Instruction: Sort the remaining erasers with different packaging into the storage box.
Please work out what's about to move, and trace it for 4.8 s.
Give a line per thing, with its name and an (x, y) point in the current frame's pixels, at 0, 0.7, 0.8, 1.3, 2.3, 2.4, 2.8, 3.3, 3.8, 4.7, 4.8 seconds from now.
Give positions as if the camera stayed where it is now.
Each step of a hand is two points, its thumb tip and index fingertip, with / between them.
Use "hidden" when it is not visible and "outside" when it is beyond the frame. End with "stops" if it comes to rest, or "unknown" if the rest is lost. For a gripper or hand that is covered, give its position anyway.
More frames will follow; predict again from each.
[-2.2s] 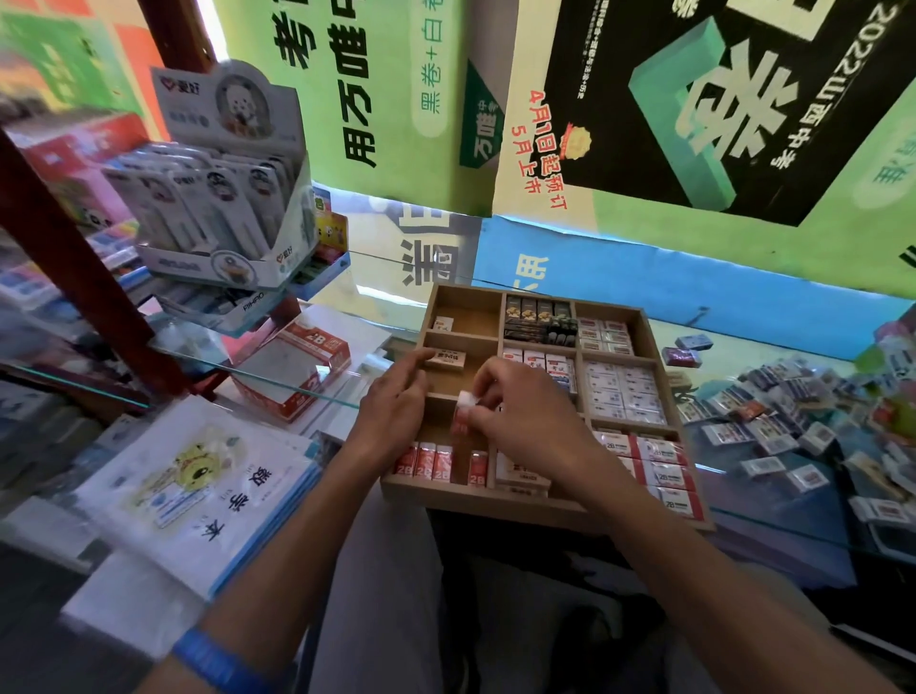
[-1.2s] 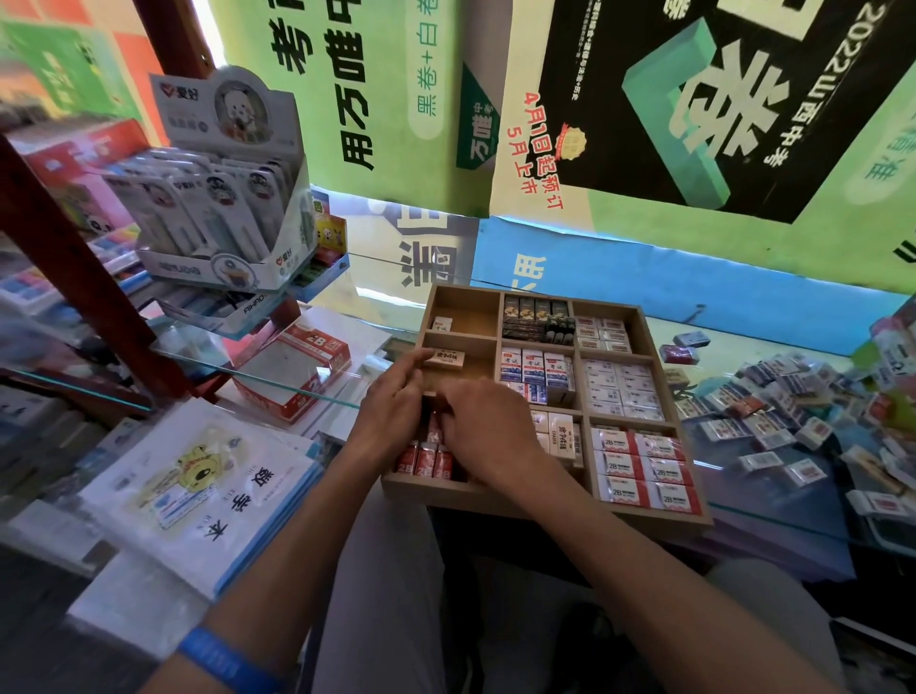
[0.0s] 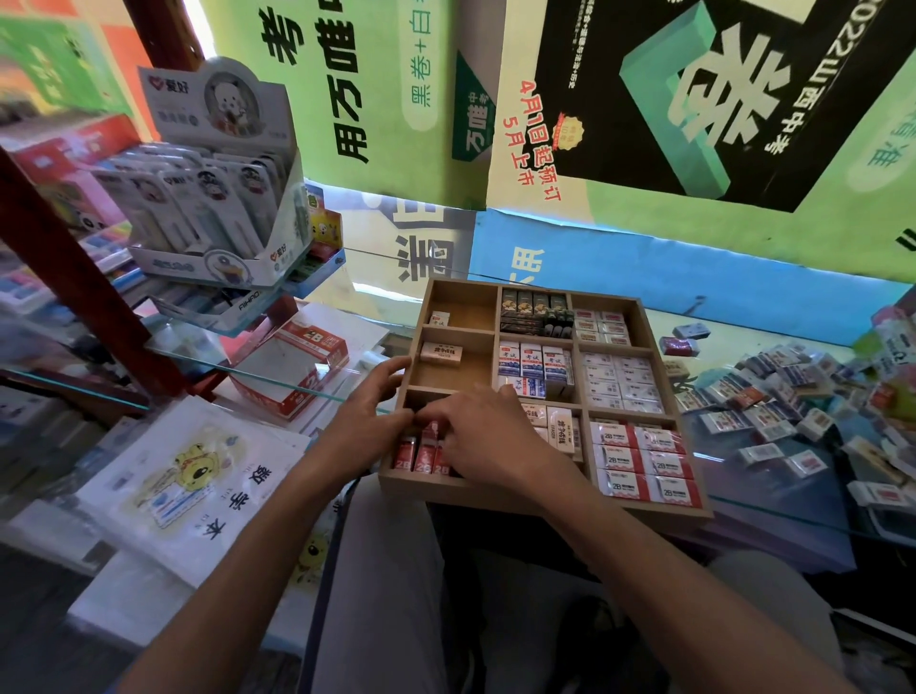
red 2B eraser: (429, 431) (420, 425) (418, 424) (412, 419) stops
red 2B eraser: (441, 461) (443, 451) (443, 449) (444, 443) (441, 423) (439, 424) (439, 423) (443, 437) (439, 423) (433, 430) (431, 429)
left hand: (418, 406)/(417, 356) (418, 426)/(418, 359) (423, 420)/(418, 358) (432, 429)/(418, 361) (430, 434)/(425, 366) (431, 435)/(426, 367) (435, 434)/(428, 368) (440, 434)/(428, 368) (438, 437)/(429, 371) stops
right hand: (430, 427)/(405, 411) (427, 440)/(405, 420) (428, 440)/(402, 420) (435, 431)/(445, 408) (439, 430)/(440, 409) (442, 428)/(440, 410) (440, 431)/(441, 420) (436, 439)/(421, 420) (428, 424)/(416, 394) (427, 425)/(410, 414) (429, 425)/(406, 410)

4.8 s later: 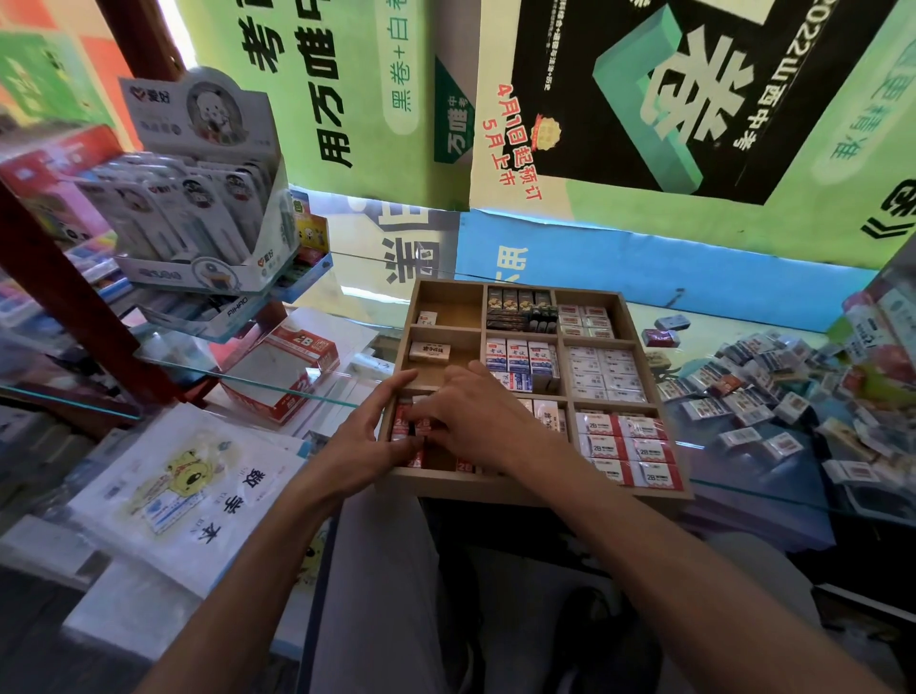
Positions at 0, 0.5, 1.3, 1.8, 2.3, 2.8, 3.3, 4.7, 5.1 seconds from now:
red 2B eraser: (464, 465) (464, 465) (464, 455) (430, 452) stops
red 2B eraser: (726, 385) (726, 385) (726, 385) (726, 385) (726, 385) (732, 375) (738, 366) (434, 420) (442, 419)
left hand: (423, 436)/(414, 368) (424, 431)/(413, 368) (416, 415)/(420, 374) (413, 416)/(416, 374) (440, 371)/(413, 338) (450, 371)/(418, 333) (428, 364)/(422, 329) (416, 364)/(423, 329) (420, 367)/(422, 330)
right hand: (419, 422)/(397, 408) (420, 424)/(416, 411) (468, 442)/(448, 449) (445, 459)/(422, 462) (530, 391)/(506, 396) (719, 383)/(731, 385) (711, 367)/(720, 364) (433, 424)/(428, 410) (437, 420)/(425, 403)

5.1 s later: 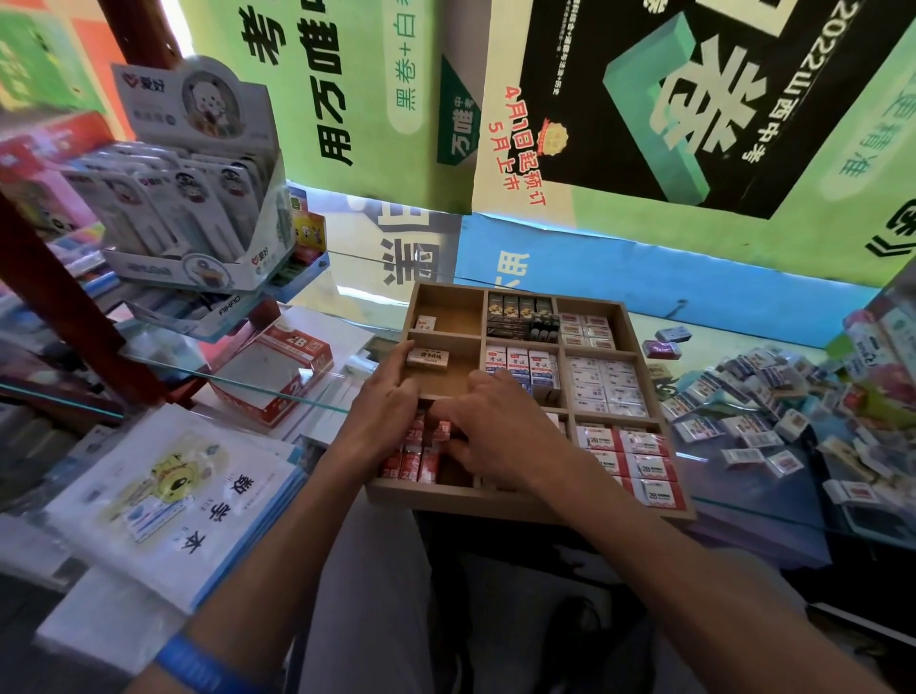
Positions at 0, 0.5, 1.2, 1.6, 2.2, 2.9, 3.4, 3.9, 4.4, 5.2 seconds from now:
pair of white and blue erasers: (688, 421) (688, 421) (688, 421) (688, 421) (688, 421) (688, 421) (684, 423) (675, 421) (688, 365) (592, 372)
left hand: (418, 375)/(420, 335) (440, 445)/(422, 366) (440, 428)/(417, 360) (435, 424)/(413, 356) (418, 401)/(404, 344) (486, 383)/(473, 341) (478, 363)/(470, 334) (421, 354)/(439, 329) (421, 348)/(428, 332) (421, 358)/(426, 341)
right hand: (435, 431)/(423, 412) (435, 433)/(423, 403) (435, 423)/(441, 421) (438, 425)/(443, 411) (430, 428)/(428, 414) (722, 392)/(725, 369) (692, 441)/(684, 414) (668, 439)/(659, 389) (676, 367)/(680, 359) (581, 365)/(571, 345)

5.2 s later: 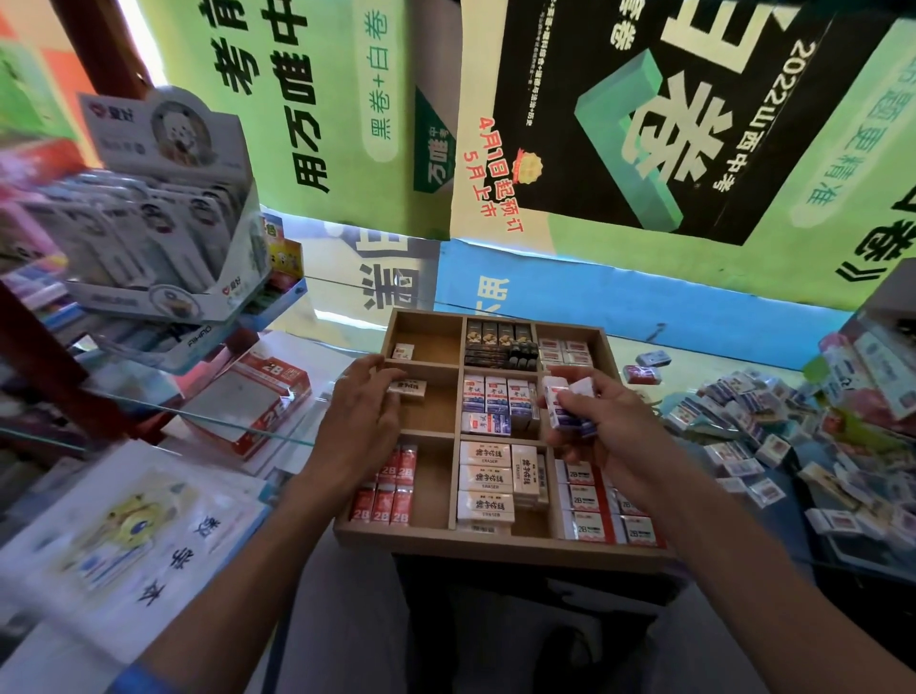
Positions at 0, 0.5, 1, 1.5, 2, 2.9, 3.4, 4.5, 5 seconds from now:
pair of white and blue erasers: (570, 403) (564, 422) (537, 403) (428, 340) (426, 351) (436, 348) (434, 351) stops
left hand: (397, 390)/(402, 371) (401, 405)/(399, 395) (402, 396)/(395, 359) (399, 387)/(392, 350) (399, 390)/(388, 347) (398, 391)/(391, 347) (397, 391)/(387, 347) (399, 388)/(392, 351) (407, 389)/(401, 359)
right hand: (558, 397)/(548, 376) (555, 414)/(543, 386) (521, 391)/(514, 380) (417, 329)/(427, 323) (422, 342)/(432, 335) (447, 339)/(416, 320) (439, 337)/(439, 322) (525, 355)/(500, 353) (729, 449)/(735, 447)

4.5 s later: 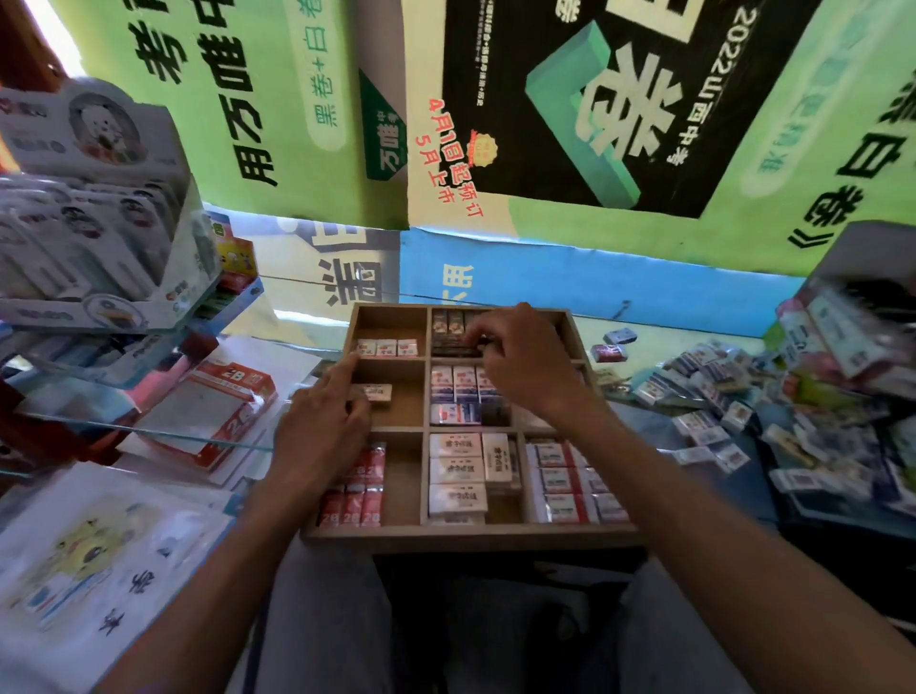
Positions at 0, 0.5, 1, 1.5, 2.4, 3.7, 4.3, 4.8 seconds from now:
handful of white and blue erasers: hidden hidden hidden (721, 363) (720, 362) (465, 282) (379, 342) (385, 341)
right hand: (493, 344)/(468, 344) (700, 421)/(705, 419) (672, 436)/(689, 407) (698, 360)/(738, 368) (717, 379)/(740, 362) (434, 294)/(452, 294) (384, 325)/(388, 327) (400, 309)/(404, 310)

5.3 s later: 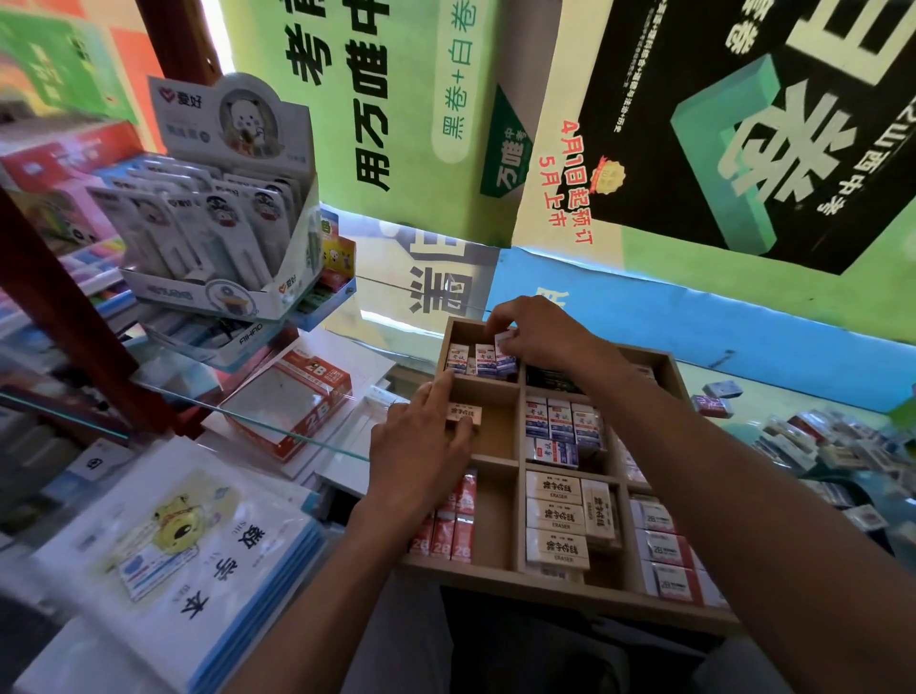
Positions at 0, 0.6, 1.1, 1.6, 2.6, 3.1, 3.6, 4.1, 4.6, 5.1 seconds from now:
small white eraser: hidden hidden hidden hidden hidden hidden (818, 488) (699, 371) hidden hidden
left hand: (468, 409)/(445, 358) (468, 406)/(444, 358) (467, 406)/(444, 358) (465, 406)/(446, 361) (453, 402)/(450, 363) (459, 407)/(449, 366) (470, 409)/(459, 371) (469, 407)/(459, 368) (465, 407)/(449, 361) (462, 405)/(448, 357)
right hand: (503, 343)/(487, 333) (492, 350)/(491, 337) (493, 351)/(481, 346) (486, 344)/(469, 339) (506, 358)/(496, 341) (690, 387)/(673, 365) (809, 495)/(805, 478) (698, 376)/(705, 379) (511, 352)/(513, 340) (513, 349)/(507, 353)

